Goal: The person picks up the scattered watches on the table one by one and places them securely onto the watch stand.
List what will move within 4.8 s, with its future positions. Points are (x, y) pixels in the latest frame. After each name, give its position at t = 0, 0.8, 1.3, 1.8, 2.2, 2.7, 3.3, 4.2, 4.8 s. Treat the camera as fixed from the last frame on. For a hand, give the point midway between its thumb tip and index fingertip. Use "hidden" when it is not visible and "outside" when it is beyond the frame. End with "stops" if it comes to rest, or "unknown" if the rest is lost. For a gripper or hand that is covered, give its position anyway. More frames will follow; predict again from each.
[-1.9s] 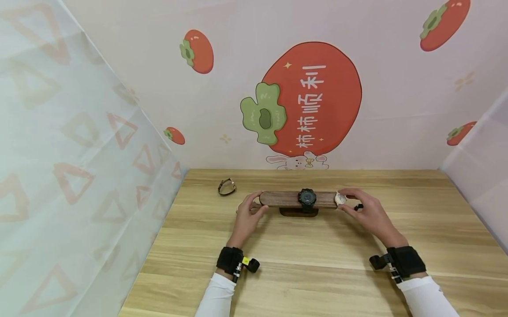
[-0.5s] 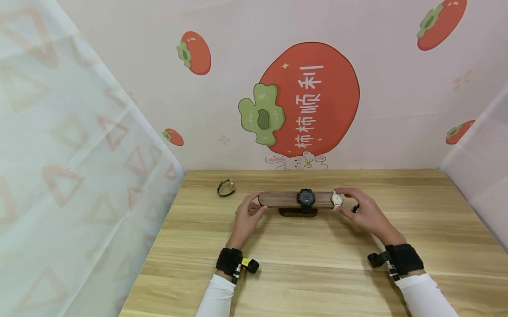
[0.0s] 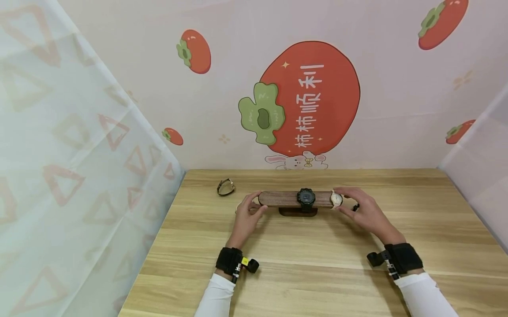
cream wristwatch with white dial: (337, 200) (330, 199) (326, 199) (323, 198) stops
right hand: (332, 201) (327, 201) (323, 201) (320, 200) (318, 200) (317, 200) (317, 200) (329, 202) (359, 216)

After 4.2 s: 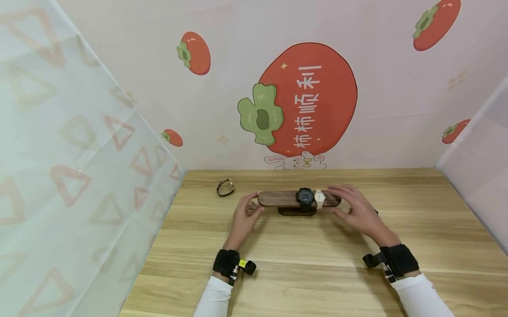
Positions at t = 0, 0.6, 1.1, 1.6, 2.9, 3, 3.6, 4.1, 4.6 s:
black wristwatch with glossy round face: (367, 210) (367, 210) (364, 213) (366, 215) (349, 217) (346, 218) (330, 223) (317, 225) (308, 226)
left hand: (258, 202) (256, 207) (259, 214) (259, 215) (263, 217) (264, 217) (276, 220) (287, 221) (297, 219)
right hand: (327, 201) (357, 215) (370, 217) (371, 219) (351, 221) (349, 221) (332, 225) (319, 226) (308, 224)

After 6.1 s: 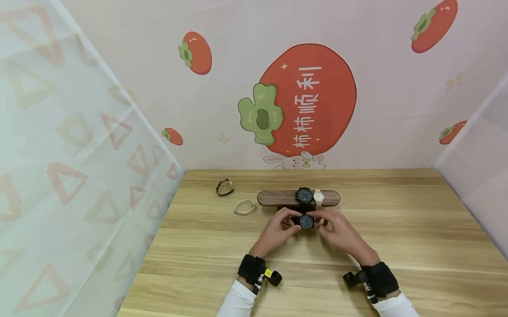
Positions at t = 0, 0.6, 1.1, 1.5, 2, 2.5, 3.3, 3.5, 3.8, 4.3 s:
black wristwatch with glossy round face: (306, 223) (306, 222) (305, 221) (306, 221) (306, 221) (307, 222) (319, 215) (322, 214) (328, 213) (338, 210)
left hand: (298, 223) (296, 220) (297, 220) (300, 222) (301, 222) (303, 222) (287, 213) (280, 209) (270, 206) (262, 202)
right hand: (310, 222) (309, 223) (308, 223) (305, 222) (305, 223) (306, 223) (317, 217) (321, 214) (324, 213) (336, 211)

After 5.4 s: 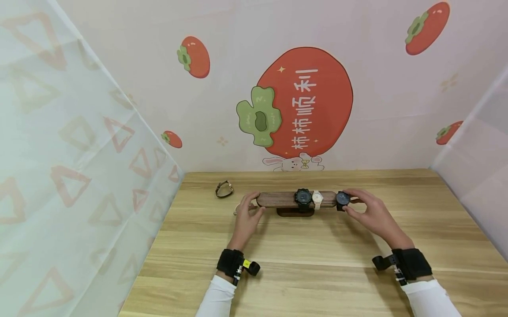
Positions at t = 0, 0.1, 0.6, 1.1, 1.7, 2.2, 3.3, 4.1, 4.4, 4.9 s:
black wristwatch with glossy round face: (343, 200) (342, 200) (337, 199) (336, 199) (332, 198) stops
left hand: (259, 201) (258, 201) (259, 201) (259, 201) (259, 201) (259, 201) (259, 201) (255, 197) (249, 195) (241, 191)
right hand: (341, 201) (340, 201) (336, 200) (334, 199) (331, 199) (329, 199) (329, 199) (328, 201) (324, 210) (310, 226)

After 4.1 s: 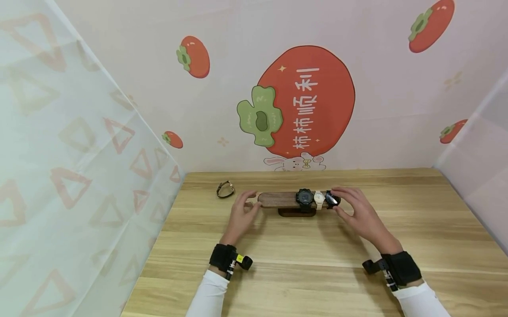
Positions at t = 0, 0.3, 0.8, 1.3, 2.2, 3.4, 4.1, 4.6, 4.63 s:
white-dial watch with dark brown strap: (225, 189) (225, 189) (225, 189) (230, 190) (230, 190) (232, 191) (238, 188) (241, 190) (242, 190)
left hand: (256, 198) (250, 195) (242, 191) (232, 188) (228, 189) (231, 189) (235, 189) (240, 190) (241, 190)
right hand: (330, 201) (326, 210) (312, 226) (307, 230) (305, 227) (311, 223) (329, 211) (340, 197) (340, 197)

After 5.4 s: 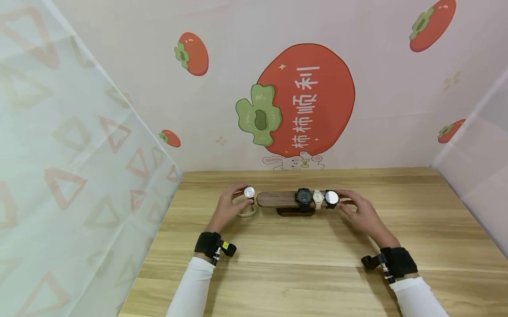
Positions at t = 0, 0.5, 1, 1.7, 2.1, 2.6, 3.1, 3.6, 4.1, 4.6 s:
white-dial watch with dark brown strap: (249, 193) (254, 196) (258, 198) (261, 198) (262, 199) (269, 199) (269, 199) (270, 199) (271, 199) (279, 199)
left hand: (247, 194) (252, 198) (256, 200) (259, 200) (260, 200) (266, 200) (264, 201) (265, 201) (268, 201) (274, 201)

